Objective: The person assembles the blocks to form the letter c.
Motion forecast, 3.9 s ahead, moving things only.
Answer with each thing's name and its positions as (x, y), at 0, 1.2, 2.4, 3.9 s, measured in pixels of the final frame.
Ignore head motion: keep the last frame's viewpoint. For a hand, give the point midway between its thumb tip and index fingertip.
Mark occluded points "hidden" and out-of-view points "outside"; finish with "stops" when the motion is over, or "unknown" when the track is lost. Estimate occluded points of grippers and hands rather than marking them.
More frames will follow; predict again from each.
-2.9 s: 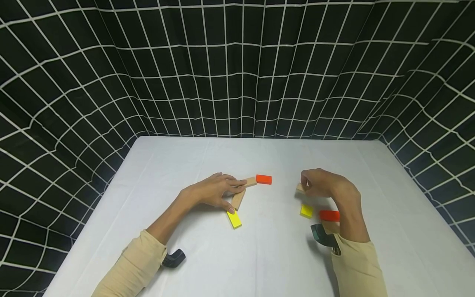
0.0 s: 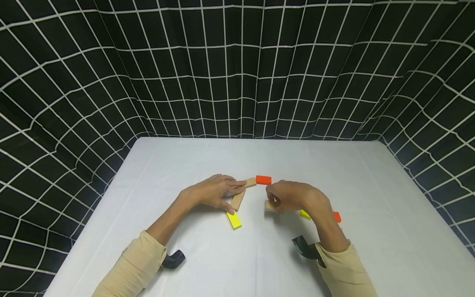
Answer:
plain wooden rectangular block: (270, 207) (246, 233) stops
right hand: (279, 209) (258, 234) (253, 237) (262, 227)

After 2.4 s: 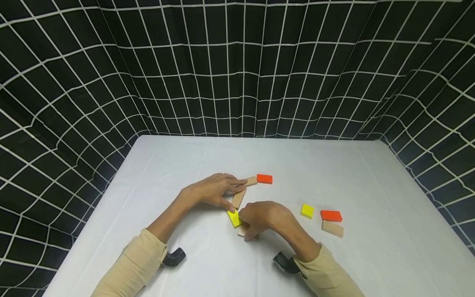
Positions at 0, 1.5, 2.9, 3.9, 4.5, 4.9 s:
red rectangular block: (331, 215) (331, 215) (331, 215) (328, 199) (320, 194) (300, 203)
right hand: (254, 236) (263, 225) (339, 213) (337, 203) (328, 198) (309, 206)

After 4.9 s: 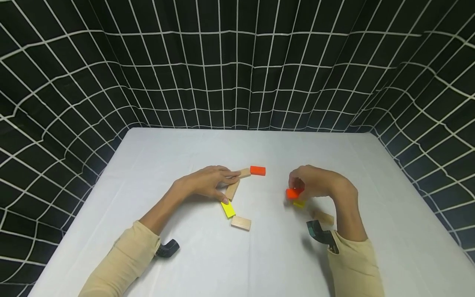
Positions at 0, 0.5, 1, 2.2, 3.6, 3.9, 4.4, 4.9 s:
red rectangular block: (293, 194) (268, 213) (259, 225) stops
plain wooden rectangular block: (324, 217) (324, 217) (324, 217) hidden (322, 201) (318, 196) (303, 175) (284, 166)
right hand: (301, 197) (276, 215) (268, 226) (279, 215) (332, 202) (328, 197) (307, 177) (291, 168)

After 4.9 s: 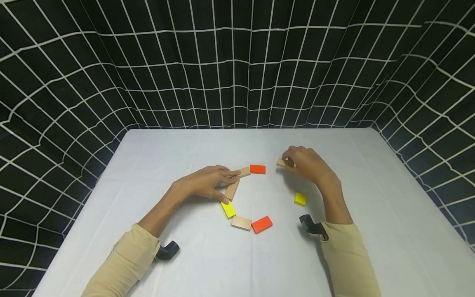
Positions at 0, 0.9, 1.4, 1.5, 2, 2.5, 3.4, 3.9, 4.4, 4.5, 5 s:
plain wooden rectangular block: (284, 164) (272, 171) stops
yellow square block: (301, 199) (301, 199) (301, 199) (301, 199) (301, 199) (301, 199) (298, 197) (288, 201) (277, 212) stops
right hand: (291, 166) (281, 174) (281, 174) (280, 174) (280, 173) (291, 181) (305, 200) (298, 202) (286, 212) (285, 214) (283, 215)

